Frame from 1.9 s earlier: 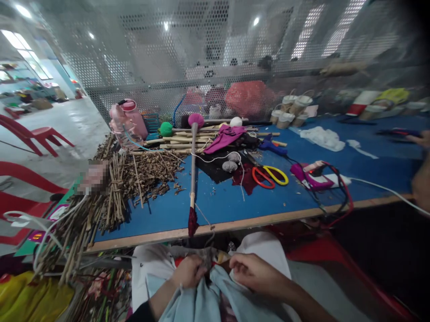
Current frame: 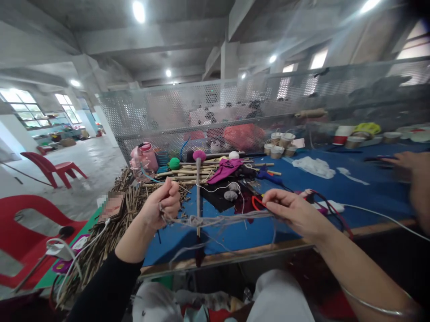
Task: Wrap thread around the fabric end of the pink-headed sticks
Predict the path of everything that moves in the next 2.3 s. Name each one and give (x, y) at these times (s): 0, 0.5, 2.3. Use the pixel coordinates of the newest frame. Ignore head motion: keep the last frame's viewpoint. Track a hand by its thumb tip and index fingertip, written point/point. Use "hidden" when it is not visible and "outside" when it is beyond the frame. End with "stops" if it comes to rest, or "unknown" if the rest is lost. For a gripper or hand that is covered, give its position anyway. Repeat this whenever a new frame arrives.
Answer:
loose grey thread: (215, 220) (199, 219) (230, 205)
left hand: (167, 178)/(167, 193) (197, 148)/(198, 171) (192, 163)/(196, 173)
right hand: (264, 204)/(263, 206) (225, 208)/(219, 199) (262, 153)/(261, 153)

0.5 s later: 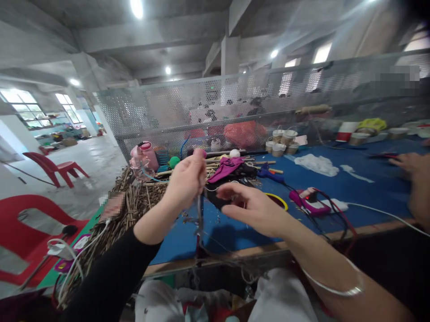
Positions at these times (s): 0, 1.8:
loose grey thread: (199, 219) (230, 204)
left hand: (196, 147)/(197, 169) (191, 162)/(196, 171)
right hand: (225, 208)/(220, 198) (264, 151)/(263, 150)

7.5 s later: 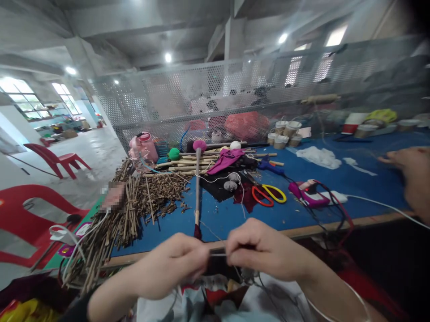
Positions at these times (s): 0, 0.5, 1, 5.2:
loose grey thread: (218, 256) (257, 251) (262, 250) (215, 225)
right hand: (228, 253)/(229, 266) (261, 246)/(256, 239) (269, 233)/(260, 222) (225, 175)/(226, 171)

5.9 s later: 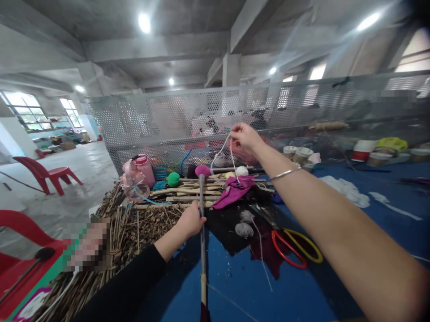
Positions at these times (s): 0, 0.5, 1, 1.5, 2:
magenta fabric piece: (234, 190) (229, 189) (229, 150) (223, 170) (223, 170)
white yarn strand: (228, 143) (233, 161) (238, 176) (238, 176) (237, 180)
left hand: (204, 218)/(199, 203) (203, 218)/(200, 205) (207, 219)/(207, 218) (206, 221)/(207, 219) (210, 212)/(201, 206)
right hand: (230, 132)/(234, 129) (238, 188)/(235, 185) (233, 155)/(237, 151) (241, 200)/(231, 193) (239, 189)/(234, 188)

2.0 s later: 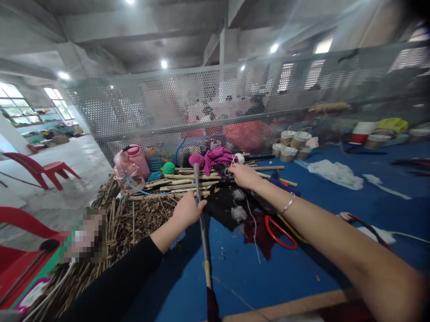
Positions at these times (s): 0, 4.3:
pink-headed stick with maroon fabric end: (202, 225) (201, 240)
loose grey thread: (242, 300) outside
white yarn strand: (232, 168) (249, 196)
left hand: (204, 201)/(196, 196) outside
right hand: (234, 177)/(229, 176) outside

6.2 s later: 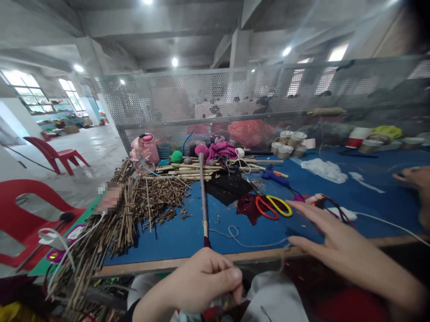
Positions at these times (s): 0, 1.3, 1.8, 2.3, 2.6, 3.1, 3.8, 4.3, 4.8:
loose grey thread: (259, 249) (236, 270) (232, 239) (232, 239) (230, 237) (233, 239) (233, 236) (230, 241) (223, 223)
left hand: (244, 269)/(241, 308) (222, 236)/(219, 223) (222, 231)/(225, 226) (202, 223)/(205, 217) (215, 236)/(216, 225) (212, 237)/(216, 223) (225, 240)/(236, 250) (218, 237)/(217, 251) (203, 220)/(210, 222)
right hand: (287, 235)/(280, 209) (250, 302)/(241, 310) (220, 273)/(209, 242) (248, 244)/(240, 252) (236, 241)/(231, 247) (237, 220)/(235, 227) (235, 213)/(233, 216) (266, 274)/(247, 242) (225, 229)/(219, 236)

